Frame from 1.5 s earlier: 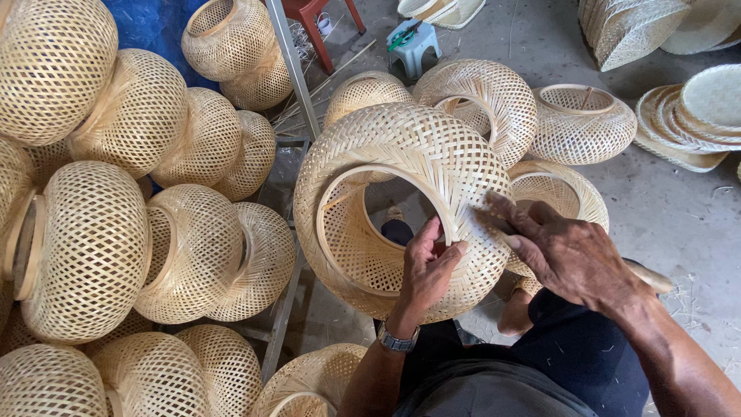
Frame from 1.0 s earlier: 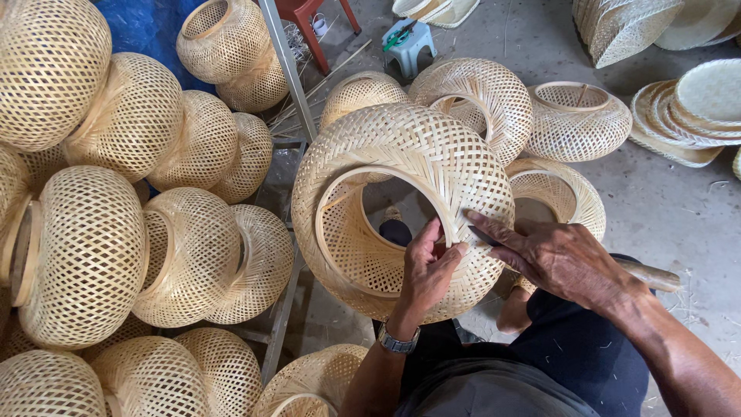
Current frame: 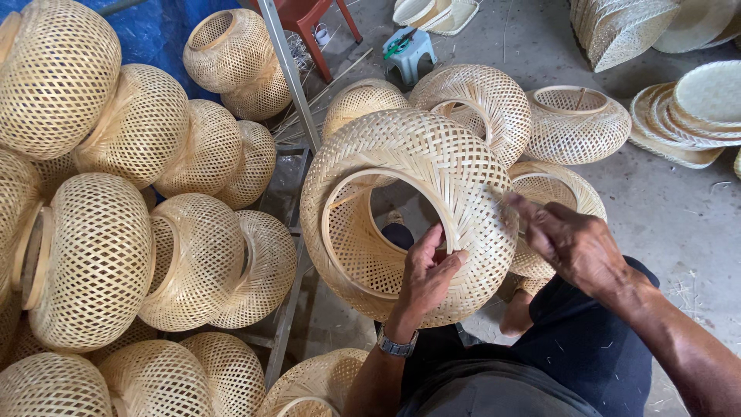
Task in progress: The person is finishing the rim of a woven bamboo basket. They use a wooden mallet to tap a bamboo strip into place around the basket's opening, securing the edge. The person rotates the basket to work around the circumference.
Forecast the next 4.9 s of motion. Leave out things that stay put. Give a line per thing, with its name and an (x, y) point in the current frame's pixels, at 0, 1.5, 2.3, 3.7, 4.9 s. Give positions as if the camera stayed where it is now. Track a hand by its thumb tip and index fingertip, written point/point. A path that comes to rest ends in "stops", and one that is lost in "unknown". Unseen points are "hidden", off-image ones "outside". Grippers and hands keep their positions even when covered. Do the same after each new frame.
wooden-handled knife: (579, 249) (583, 271) (589, 273) (571, 292) (547, 291)
right hand: (526, 230)/(512, 192) (499, 270)/(477, 211) (511, 268)/(493, 209) (492, 283)/(481, 221) (510, 282)/(500, 251)

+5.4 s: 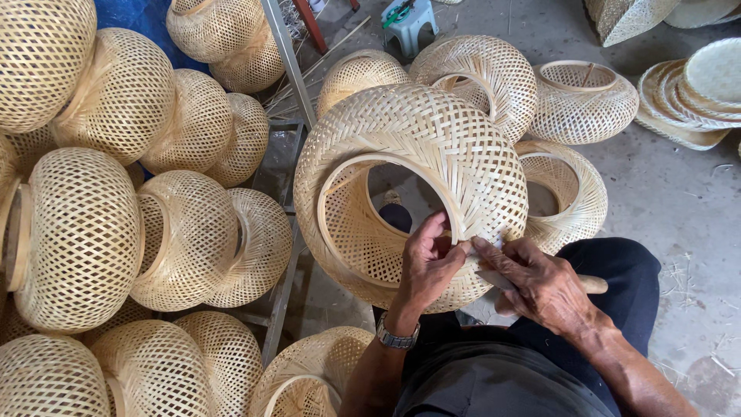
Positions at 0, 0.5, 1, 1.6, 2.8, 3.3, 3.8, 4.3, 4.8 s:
wooden-handled knife: (542, 281) (551, 263) (557, 240) (555, 242) (562, 249) (544, 273) (541, 273) (538, 276) (539, 280)
left hand: (466, 246)/(462, 209) (470, 242)/(461, 214) (470, 240)/(461, 210) (471, 240)/(462, 210) (458, 245)/(456, 213) (457, 240)/(450, 220) (460, 246)/(451, 220) (459, 246)/(443, 231) (456, 244)/(439, 247)
right hand: (506, 288)/(482, 245) (498, 263)/(482, 233) (513, 265)/(473, 223) (486, 253)/(471, 220) (510, 241)/(503, 207) (496, 251)/(526, 198) (494, 254)/(524, 199) (492, 257)/(525, 201) (491, 262)/(525, 205)

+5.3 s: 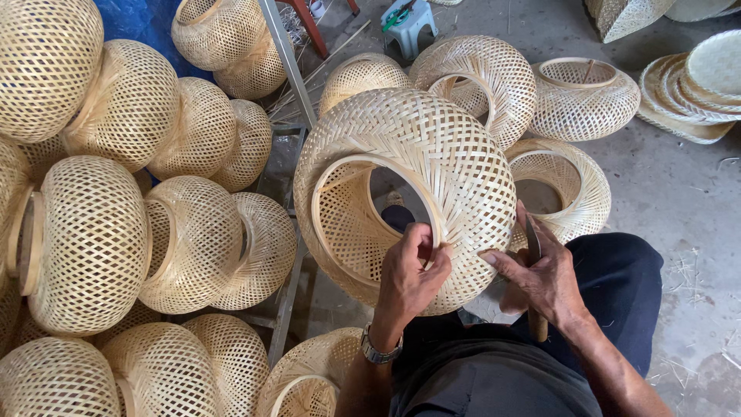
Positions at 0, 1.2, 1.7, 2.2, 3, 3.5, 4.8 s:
round woven bamboo basket: (404, 200) (381, 207) (386, 207) (383, 205) (381, 207) (390, 212) (395, 208)
wooden-handled knife: (536, 276) (519, 295) (515, 297) (509, 292) (537, 280) (530, 257) (529, 257)
left hand: (448, 247)/(436, 239) (445, 231)/(445, 224) (452, 231)/(451, 223) (446, 230)/(448, 224) (441, 234)/(441, 223) (447, 244)/(446, 222) (448, 253)/(445, 227)
right hand: (489, 260)/(519, 204) (500, 259)/(489, 273) (485, 252)/(483, 273) (479, 251)/(480, 278) (507, 243)/(508, 218) (493, 228)/(502, 198) (484, 245)/(495, 224)

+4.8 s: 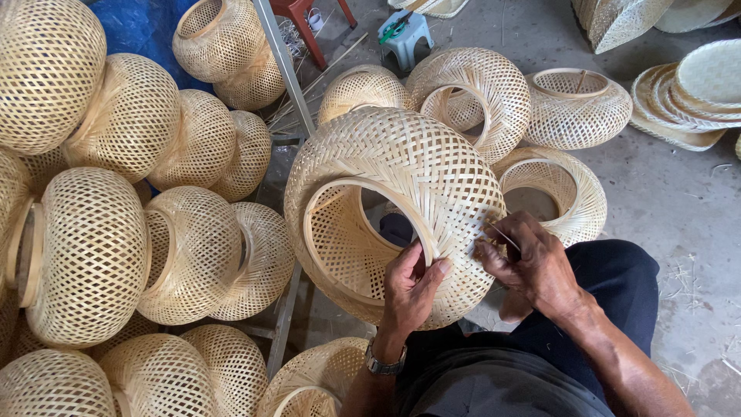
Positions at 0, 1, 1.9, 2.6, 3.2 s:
round woven bamboo basket: (395, 217) (396, 208) (372, 181) (376, 184) (379, 181)
wooden-handled knife: (528, 264) (515, 275) (527, 266) (507, 251) (512, 245)
left hand: (448, 261)/(444, 235) (365, 192)/(374, 194) (402, 205)/(396, 184) (428, 215)/(419, 195) (423, 213)/(420, 185)
right hand: (483, 252)/(493, 231) (472, 267)/(499, 205) (502, 235)/(496, 224) (462, 226)/(488, 178) (476, 222)/(496, 183)

